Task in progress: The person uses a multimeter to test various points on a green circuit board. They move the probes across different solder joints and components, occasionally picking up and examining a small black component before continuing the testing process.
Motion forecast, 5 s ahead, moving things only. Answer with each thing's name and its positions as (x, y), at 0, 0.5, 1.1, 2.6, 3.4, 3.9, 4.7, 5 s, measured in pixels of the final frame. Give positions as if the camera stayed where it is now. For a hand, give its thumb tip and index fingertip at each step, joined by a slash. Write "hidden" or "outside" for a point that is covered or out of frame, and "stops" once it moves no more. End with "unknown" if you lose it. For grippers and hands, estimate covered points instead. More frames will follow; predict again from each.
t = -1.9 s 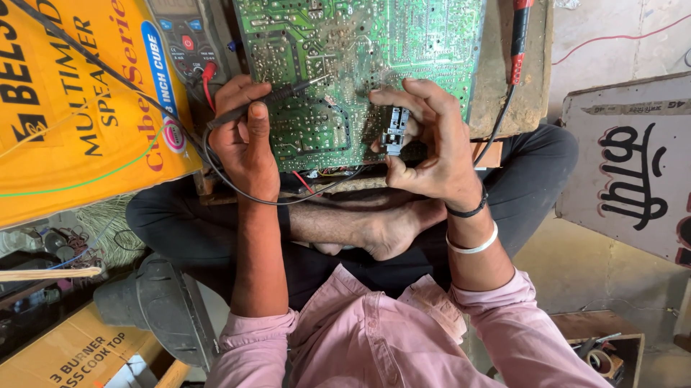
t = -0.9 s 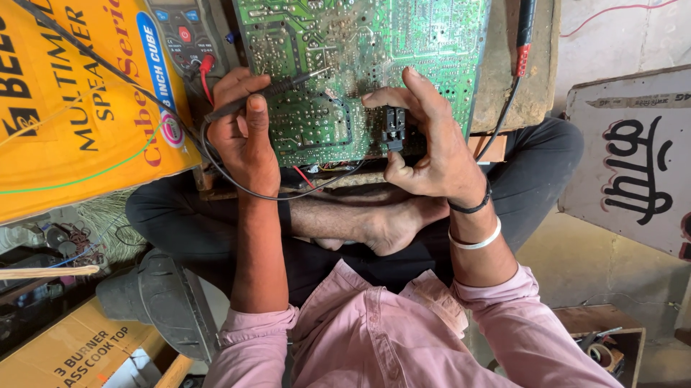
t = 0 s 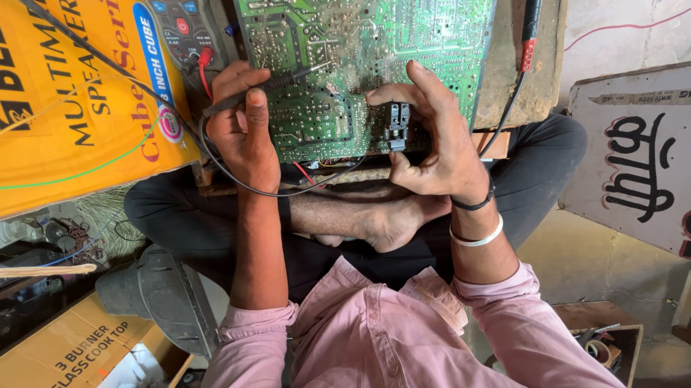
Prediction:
red multimeter probe: hidden hidden hidden hidden hidden hidden (426, 78) (409, 89)
small black switch component: (397, 126) (438, 137) (544, 90) (508, 96) stops
green circuit board: (368, 47) (368, 47) (368, 47) (368, 47) (368, 47) (368, 47) (368, 47) (379, 27)
right hand: (394, 155)/(416, 67) (421, 166)/(467, 95) (516, 100)/(577, 78) (350, 213)/(350, 202) (582, 301)/(561, 244) unknown

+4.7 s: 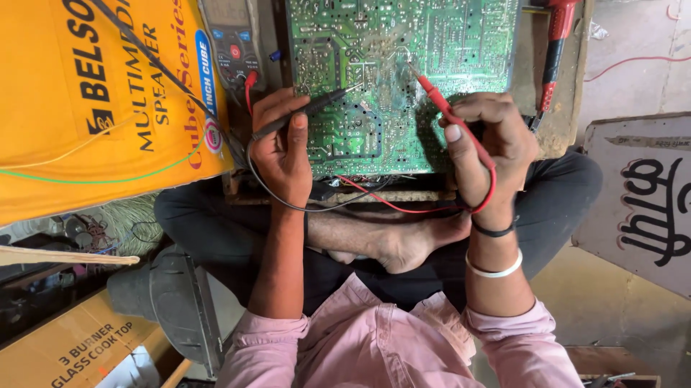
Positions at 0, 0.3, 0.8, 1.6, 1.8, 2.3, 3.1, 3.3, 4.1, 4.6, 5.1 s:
black multimeter probe: (307, 110) (307, 110) (309, 114) (318, 81) (327, 79) (324, 78) (318, 82) (314, 81) (321, 81) stops
red multimeter probe: (449, 114) (433, 123) (443, 117) (431, 131) (438, 127) (438, 129) (437, 130) (436, 129) (434, 127) (424, 123) (424, 113)
green circuit board: (402, 67) (409, 66) (419, 59) (414, 48) (421, 46) (412, 50) stops
left hand: (301, 114)/(302, 100) (300, 118)/(303, 102) (299, 126)/(305, 105) (310, 106)/(317, 72) (321, 101)/(326, 68) (320, 99)/(324, 68) (310, 99)/(318, 71) (308, 100)/(316, 72) (313, 102)/(322, 73) stops
right hand: (449, 121)/(462, 111) (430, 136)/(442, 121) (440, 137)/(451, 123) (432, 145)/(446, 135) (435, 141)/(455, 142) (434, 143)/(449, 134) (434, 144)/(447, 135) (434, 144)/(447, 135) (430, 147)/(444, 134) (428, 144)/(432, 129) (434, 134)/(436, 118)

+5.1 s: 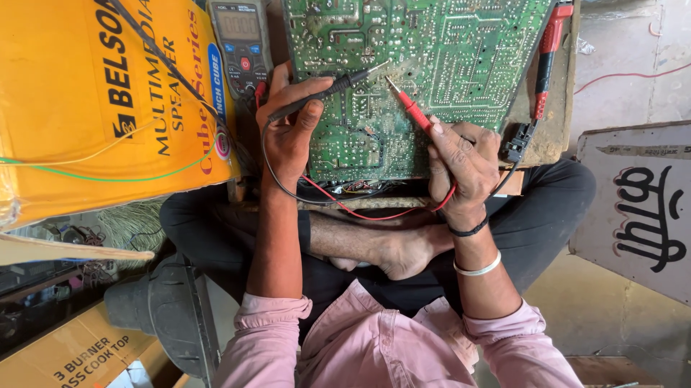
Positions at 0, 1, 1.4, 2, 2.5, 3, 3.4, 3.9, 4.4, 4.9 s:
red multimeter probe: (422, 121) (473, 100) (475, 96) (450, 106) (428, 113) (441, 110) (442, 113) (444, 115) (452, 126) (452, 134)
right hand: (432, 141)/(434, 125) (473, 135)/(484, 112) (473, 133)/(485, 110) (456, 134)/(462, 116) (437, 136)/(439, 125) (448, 140)/(455, 125) (447, 146)/(451, 129) (442, 147)/(452, 131) (452, 149)/(461, 136) (447, 146)/(461, 147)

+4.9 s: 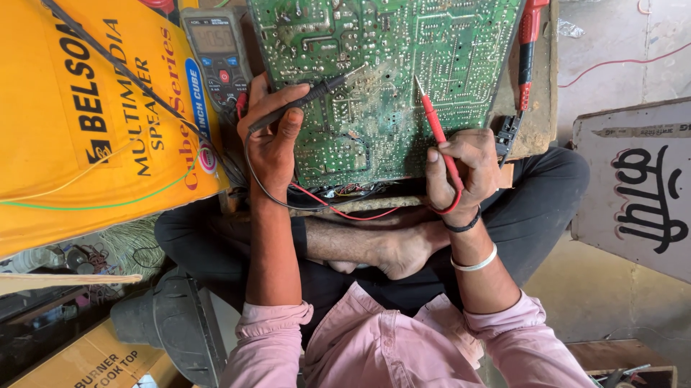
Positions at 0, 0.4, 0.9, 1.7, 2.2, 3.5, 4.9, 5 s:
red multimeter probe: (438, 131) (437, 130) (425, 145) (450, 153) (438, 166) (436, 155) stops
right hand: (435, 144)/(448, 145) (433, 146)/(443, 135) (427, 156)/(429, 137) (455, 169)/(469, 135) (421, 147)/(433, 141) (421, 140)/(430, 131) stops

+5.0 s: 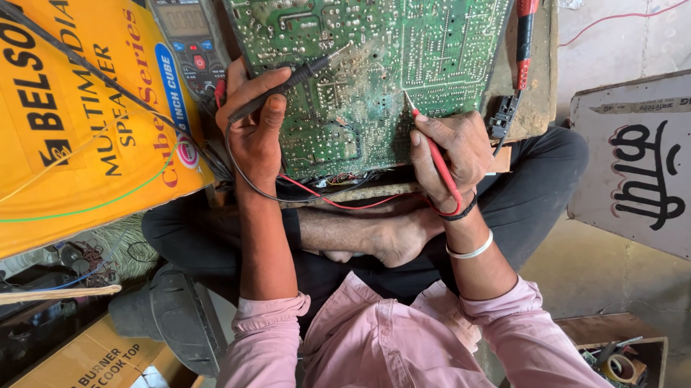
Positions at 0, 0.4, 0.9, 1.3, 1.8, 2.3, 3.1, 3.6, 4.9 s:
black multimeter probe: (289, 82) (289, 82) (290, 80) (288, 81) (289, 80) (289, 78) (288, 80) (288, 85) (275, 100)
left hand: (285, 104)/(285, 75) (285, 103)/(285, 74) (284, 102)/(284, 73) (282, 102)/(281, 74) (283, 101)/(282, 71) (284, 101)/(283, 73) (280, 103)/(284, 73) (283, 104)/(287, 75) (277, 120)/(273, 88)
right hand: (415, 127)/(423, 118) (413, 130)/(421, 120) (420, 129)/(429, 123) (419, 128)/(430, 121) (415, 130)/(425, 123) (416, 130)/(425, 122) (414, 130)/(422, 126) (426, 136)/(443, 133) (431, 145)/(440, 132)

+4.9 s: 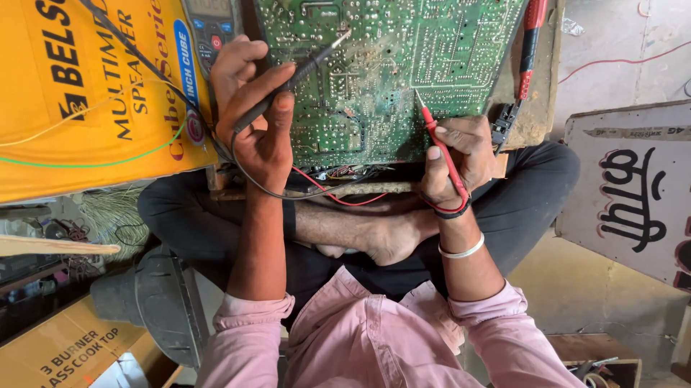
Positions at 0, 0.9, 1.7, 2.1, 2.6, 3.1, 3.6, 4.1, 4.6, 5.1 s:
black multimeter probe: (292, 82) outside outside outside outside (259, 40) (298, 116) (300, 115) (300, 117) (298, 121)
left hand: (292, 101)/(290, 71) outside outside outside outside (258, 56)/(257, 24) (292, 133)/(295, 108) (297, 130)/(303, 109) stops

